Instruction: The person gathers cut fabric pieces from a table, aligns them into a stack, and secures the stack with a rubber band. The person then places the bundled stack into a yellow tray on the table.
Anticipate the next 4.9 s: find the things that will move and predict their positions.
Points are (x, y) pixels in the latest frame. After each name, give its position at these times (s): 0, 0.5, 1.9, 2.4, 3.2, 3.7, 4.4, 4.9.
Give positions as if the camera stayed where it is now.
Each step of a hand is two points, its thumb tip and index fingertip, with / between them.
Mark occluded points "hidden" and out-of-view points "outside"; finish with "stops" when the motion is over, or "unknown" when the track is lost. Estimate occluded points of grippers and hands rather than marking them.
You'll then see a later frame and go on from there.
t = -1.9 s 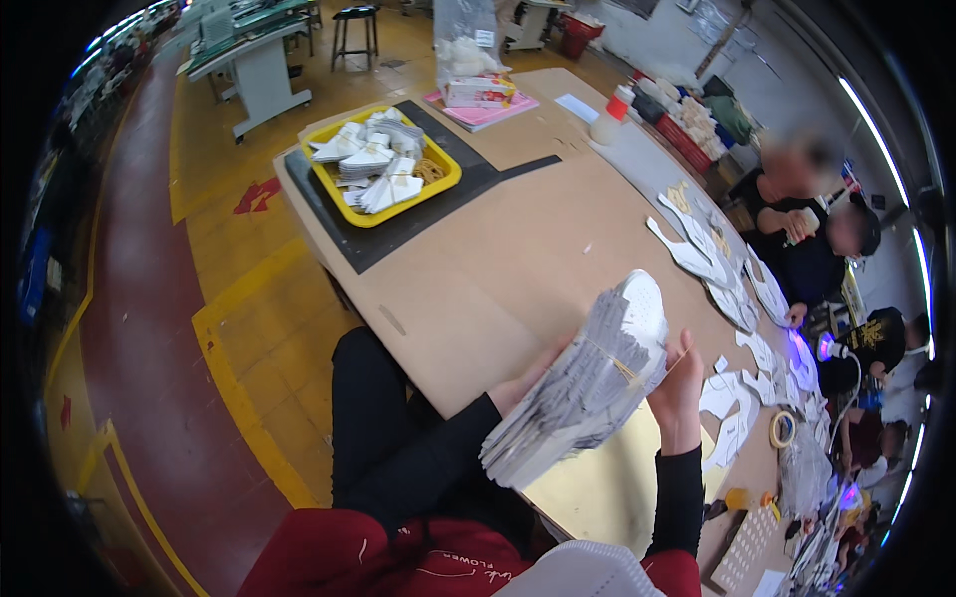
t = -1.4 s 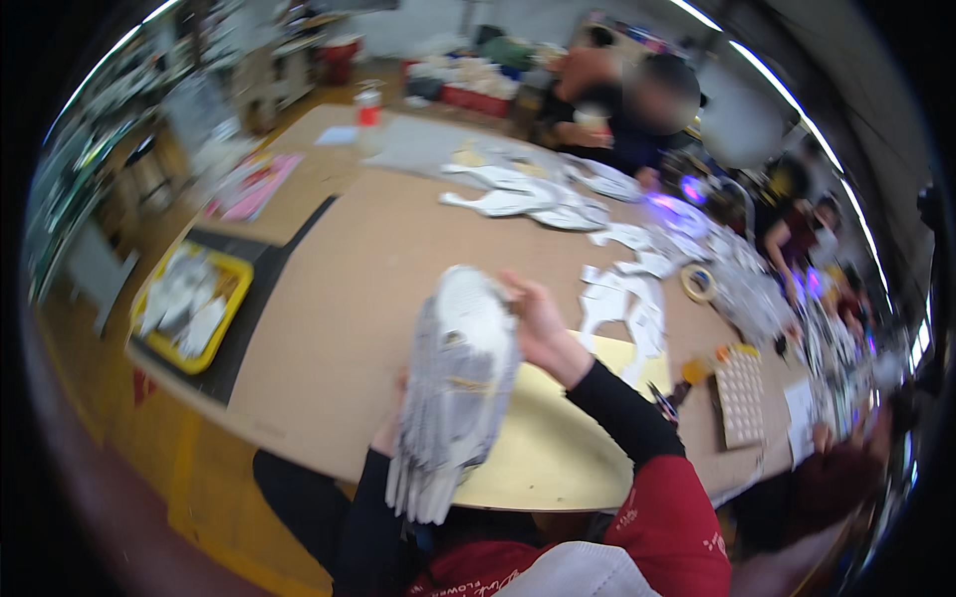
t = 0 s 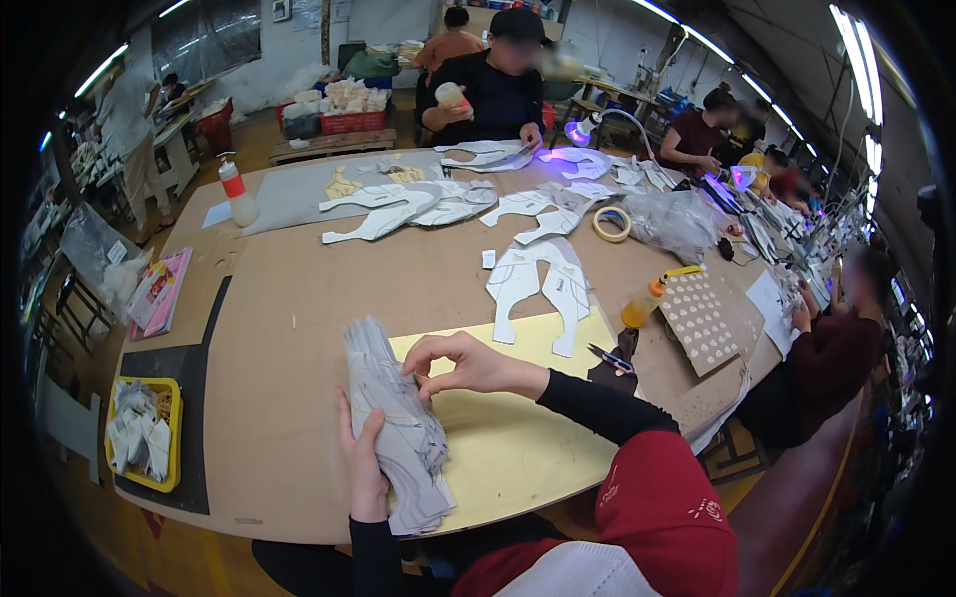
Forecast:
small bundle of white fabric pieces: (157, 448) (157, 448) (157, 448) (157, 448) (157, 448) (157, 448) (148, 438) (107, 422)
left hand: (379, 412)/(344, 387) (384, 413)/(340, 391) (377, 413)/(352, 391) (373, 440)/(351, 430) (398, 445)/(356, 412) (297, 463)/(269, 451) (155, 443)/(132, 429) (103, 425)/(90, 413)
right hand: (420, 393)/(404, 372) (432, 368)/(434, 383) (451, 395)/(451, 401) (439, 419)/(425, 386) (390, 367)/(373, 376) (397, 339)/(380, 348) (377, 361)/(369, 360) (371, 364)/(363, 363)

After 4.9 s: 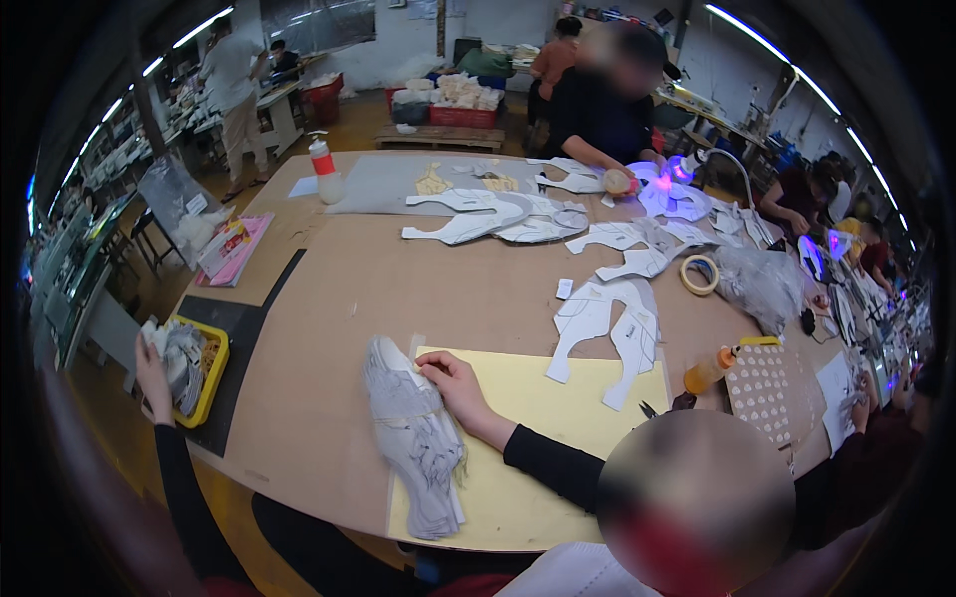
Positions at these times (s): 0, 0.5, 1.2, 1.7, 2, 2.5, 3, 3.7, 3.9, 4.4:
large banded stack of grey fabric pieces: (414, 434) (435, 429) (441, 421) (440, 421) (439, 420) (441, 421) (432, 429) stops
small grey label slip: hidden hidden hidden (208, 390) (208, 390) (199, 386) (188, 380) (408, 392) (408, 396) (420, 417)
small bundle of white fabric pieces: (161, 346) (180, 359) hidden hidden hidden hidden hidden hidden hidden hidden
left hand: (157, 348)/(147, 334) (207, 366)/(196, 372) (200, 359)/(193, 347) (151, 330)/(152, 328) (164, 347)/(165, 351) (208, 401)/(197, 400) (185, 395)/(183, 396) (390, 420)/(390, 413) (395, 419)/(394, 414) (403, 424)/(400, 420)
right hand: (426, 366)/(419, 363) (449, 362)/(442, 359) (452, 356)/(443, 357) (452, 359)/(444, 360) (451, 358)/(445, 359) (453, 364)/(444, 360) (456, 348)/(451, 344) (420, 386)/(419, 387) (418, 390)/(423, 389) (426, 404)/(444, 410)

